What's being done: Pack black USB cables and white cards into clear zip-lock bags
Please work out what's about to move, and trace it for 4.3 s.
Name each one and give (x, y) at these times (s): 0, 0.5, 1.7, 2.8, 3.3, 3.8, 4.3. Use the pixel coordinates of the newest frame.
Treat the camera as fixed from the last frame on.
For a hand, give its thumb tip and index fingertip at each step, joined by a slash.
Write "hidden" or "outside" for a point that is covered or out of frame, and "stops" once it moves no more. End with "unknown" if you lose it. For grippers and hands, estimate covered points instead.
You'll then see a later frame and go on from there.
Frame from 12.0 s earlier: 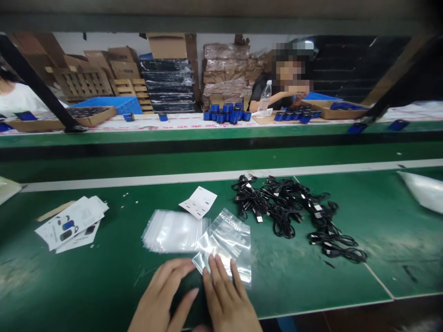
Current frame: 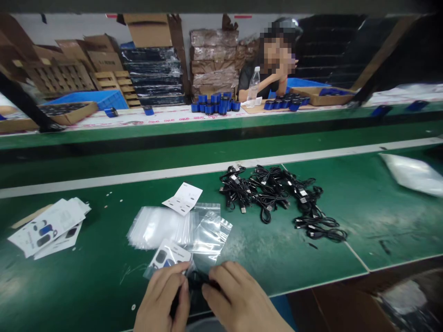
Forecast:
clear zip-lock bag: (170, 263) (171, 267) (174, 270) (184, 275) (195, 321) (191, 304) (191, 305)
white printed card: (168, 258) (169, 263) (169, 265) (177, 267) (182, 287) (189, 312) (193, 312)
coiled black USB cable: (199, 286) (200, 289) (188, 279) (187, 278) (188, 322) (189, 310) (190, 308)
left hand: (184, 285)/(189, 280) (184, 288)/(192, 287) (181, 293)/(187, 304) (190, 302)/(191, 319) unknown
right hand: (212, 284)/(203, 293) (206, 290)/(194, 285) (194, 298)/(180, 295) (198, 288)/(193, 298) (199, 306)/(203, 311) (200, 300)/(202, 289) (199, 278)/(206, 292)

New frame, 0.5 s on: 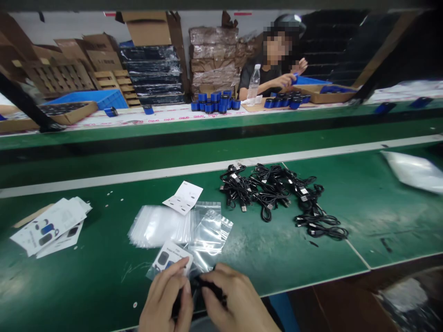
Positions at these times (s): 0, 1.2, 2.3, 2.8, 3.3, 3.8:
clear zip-lock bag: (172, 265) (175, 268) (185, 273) (197, 318) (192, 301) (192, 301)
white printed card: (170, 261) (169, 262) (178, 264) (183, 284) (190, 309) (194, 309)
coiled black USB cable: (201, 286) (189, 276) (188, 275) (190, 318) (190, 307) (191, 304)
left hand: (185, 285)/(193, 284) (182, 290)/(188, 301) (191, 298)/(192, 315) unknown
right hand: (207, 287)/(195, 282) (195, 294)/(181, 292) (199, 285)/(194, 295) (200, 303)/(204, 308) (201, 297)/(203, 286) (200, 276)/(207, 289)

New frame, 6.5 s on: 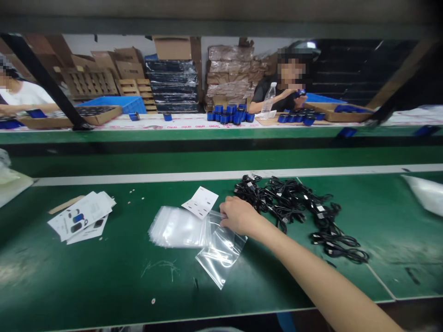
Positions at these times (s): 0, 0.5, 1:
clear zip-lock bag: (220, 231) (237, 260) (223, 286)
right hand: (218, 216)/(218, 209) (243, 256)/(235, 267) (211, 311)/(196, 289)

